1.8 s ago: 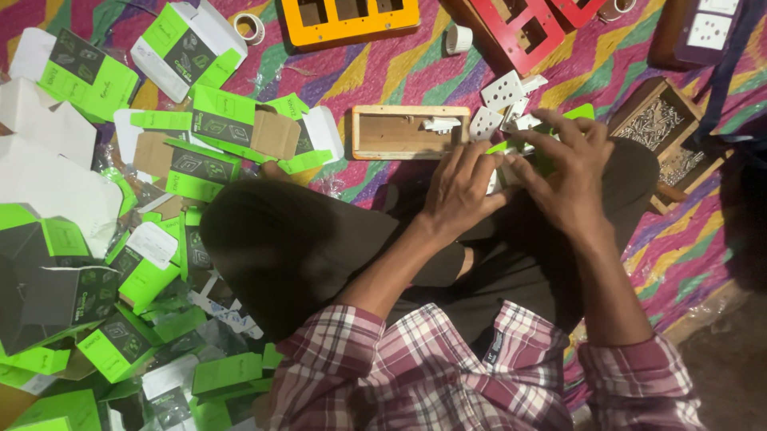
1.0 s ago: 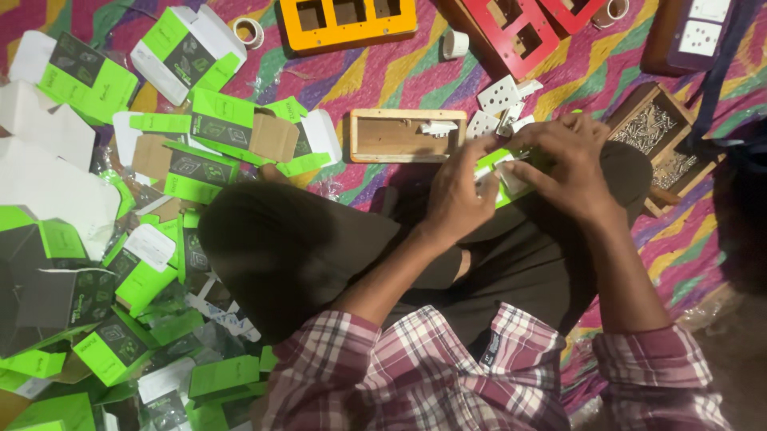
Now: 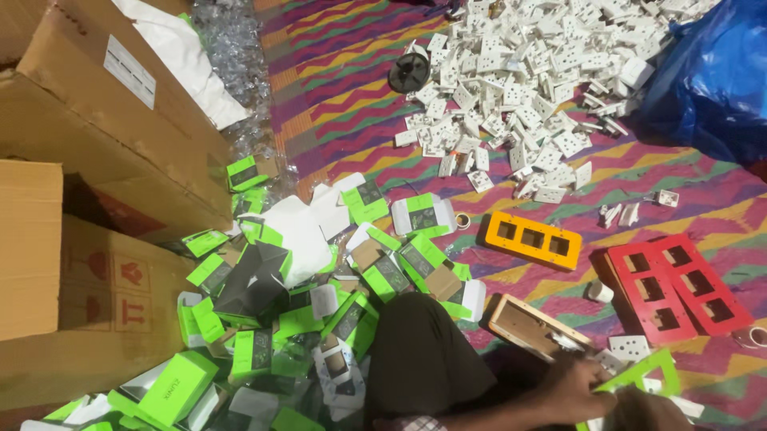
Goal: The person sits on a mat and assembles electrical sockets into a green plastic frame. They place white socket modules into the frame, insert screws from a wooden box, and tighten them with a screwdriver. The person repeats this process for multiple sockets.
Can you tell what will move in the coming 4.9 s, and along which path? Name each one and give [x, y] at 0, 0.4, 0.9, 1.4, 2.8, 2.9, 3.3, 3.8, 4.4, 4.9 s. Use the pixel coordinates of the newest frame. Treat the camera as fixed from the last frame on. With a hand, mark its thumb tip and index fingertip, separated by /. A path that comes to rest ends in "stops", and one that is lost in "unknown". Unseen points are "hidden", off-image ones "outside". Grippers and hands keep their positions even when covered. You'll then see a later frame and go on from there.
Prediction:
green plastic frame with white socket modules: [630, 385] [616, 364] [618, 377] [619, 371] [593, 390] [599, 400] outside outside [616, 378] [634, 375]
left hand: [609, 399]/[604, 383] [602, 384]/[594, 374] [600, 388]/[597, 373] [596, 386]/[598, 372] [572, 382]/[574, 376] [571, 385]/[576, 382] [580, 415]/[583, 397] outside/[606, 407] [583, 405]/[608, 392] [594, 406]/[599, 383]
right hand: [611, 388]/[616, 378] [608, 386]/[610, 378] [610, 388]/[616, 385] [605, 391]/[613, 389] outside outside outside outside outside [630, 399]/[633, 394]

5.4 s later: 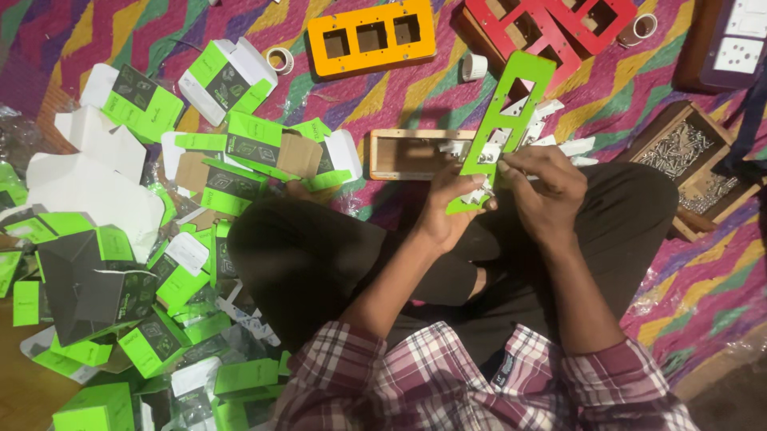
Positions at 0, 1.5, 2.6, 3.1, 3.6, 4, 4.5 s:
green plastic frame with white socket modules: [502, 129] [501, 129] [522, 143] [522, 138] [516, 146] [527, 149] [514, 140]
left hand: [477, 179]/[489, 168] [469, 169]/[490, 161] [499, 189]/[495, 154] [494, 184]/[499, 168] [495, 184]/[500, 163] [500, 195]/[500, 165] [486, 184]/[496, 175]
right hand: [506, 165]/[509, 154] [508, 163]/[512, 155] [512, 158]/[510, 158] [511, 161]/[515, 163] [510, 164]/[513, 158] [512, 168]/[516, 161] [504, 174]/[508, 171]

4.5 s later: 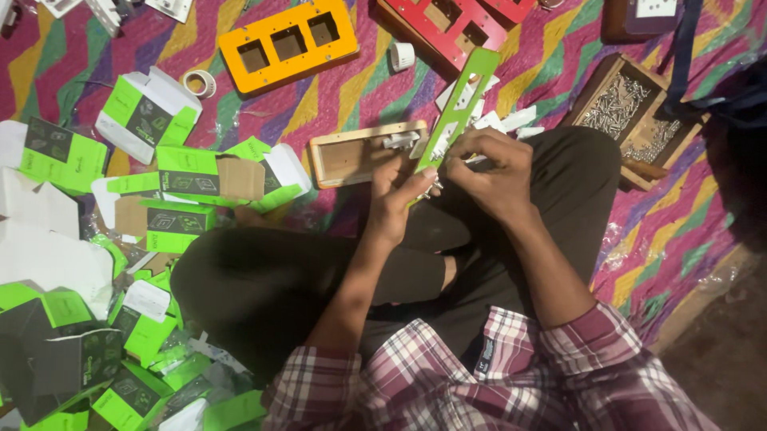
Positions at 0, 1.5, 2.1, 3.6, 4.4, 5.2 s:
green plastic frame with white socket modules: [453, 122] [473, 142] [478, 145] [467, 152] stops
left hand: [433, 172]/[443, 161] [459, 188]/[457, 172] [462, 191]/[463, 170] [450, 192]/[449, 175] [448, 193]/[448, 174] [443, 196]/[444, 171]
right hand: [451, 158]/[454, 155] [467, 145]/[473, 138] [469, 149]/[481, 140] [457, 158]/[460, 143] [456, 166]/[449, 146] [445, 163]/[449, 145]

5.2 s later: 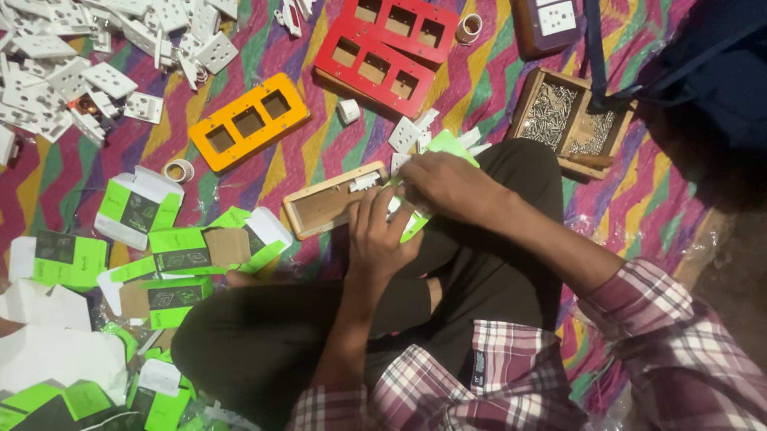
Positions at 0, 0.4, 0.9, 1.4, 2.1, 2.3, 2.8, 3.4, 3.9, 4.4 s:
right hand: [409, 195]/[408, 179] [426, 192]/[404, 174] [554, 129]/[551, 115] [541, 89]/[541, 76] [560, 110]/[562, 100] [567, 106]/[564, 97] [534, 107]/[544, 108] [542, 109]/[542, 100] [558, 80]/[563, 79] [437, 145]/[436, 135]

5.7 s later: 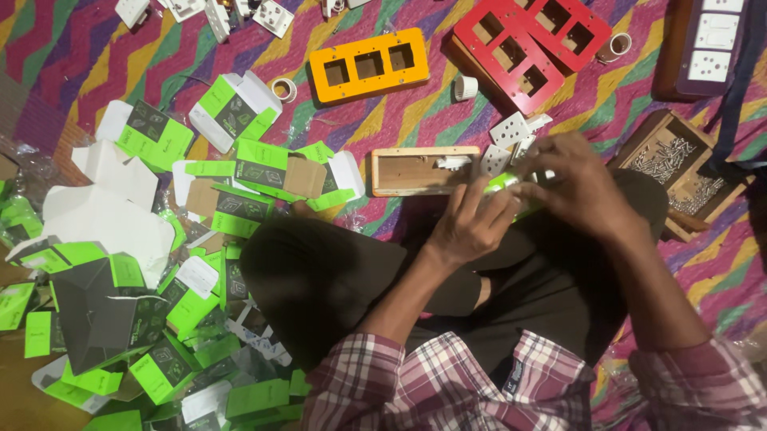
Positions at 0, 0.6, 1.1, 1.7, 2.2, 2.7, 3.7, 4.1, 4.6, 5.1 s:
green plastic frame with white socket modules: [527, 187] [537, 181] [536, 180] [518, 158] [462, 147] [489, 143] [504, 143] [503, 142] [486, 132] [492, 135]
left hand: [508, 210]/[511, 195] [510, 212]/[522, 205] [510, 212]/[516, 208] [488, 206]/[477, 161] [452, 190]/[473, 173] [459, 184]/[491, 170] [475, 190]/[494, 179] [472, 189]/[494, 174] [460, 182]/[476, 168] [450, 186]/[475, 162]
right hand: [518, 192]/[521, 174] [529, 201]/[530, 172] [529, 193]/[532, 169] [723, 177]/[727, 173] [673, 205]/[674, 208] [695, 185]/[694, 182] [512, 169]/[517, 165] [506, 179]/[520, 170] [541, 180]/[519, 157] [551, 184]/[500, 144]

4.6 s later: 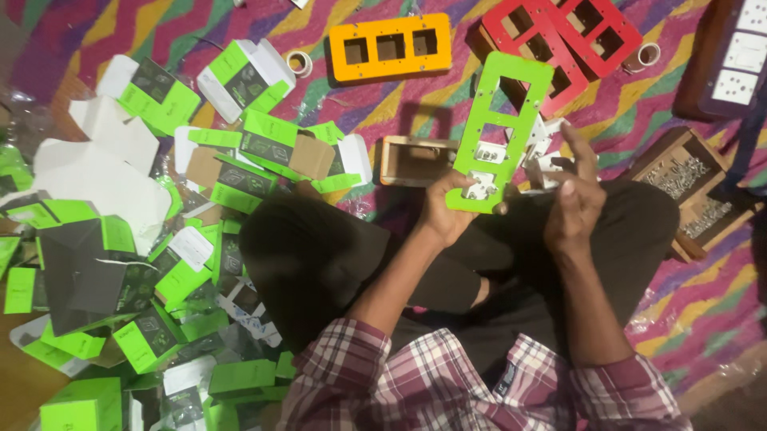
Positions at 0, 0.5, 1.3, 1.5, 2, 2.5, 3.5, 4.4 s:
green plastic frame with white socket modules: [500, 132] [506, 134] [436, 128] [408, 98] [515, 173] [531, 168] [517, 154] [511, 141]
left hand: [467, 180]/[485, 167] [457, 183]/[485, 161] [447, 185]/[441, 159] [428, 182]/[415, 127] [482, 208]/[502, 171] [498, 211]/[510, 176] [493, 196]/[500, 160] [489, 193]/[504, 153]
right hand: [553, 185]/[532, 160] [563, 190]/[513, 145] [493, 204]/[466, 163] [552, 203]/[549, 170] [633, 195]/[640, 189] [655, 188]/[668, 200] [498, 255]/[488, 237] [504, 201]/[532, 164]

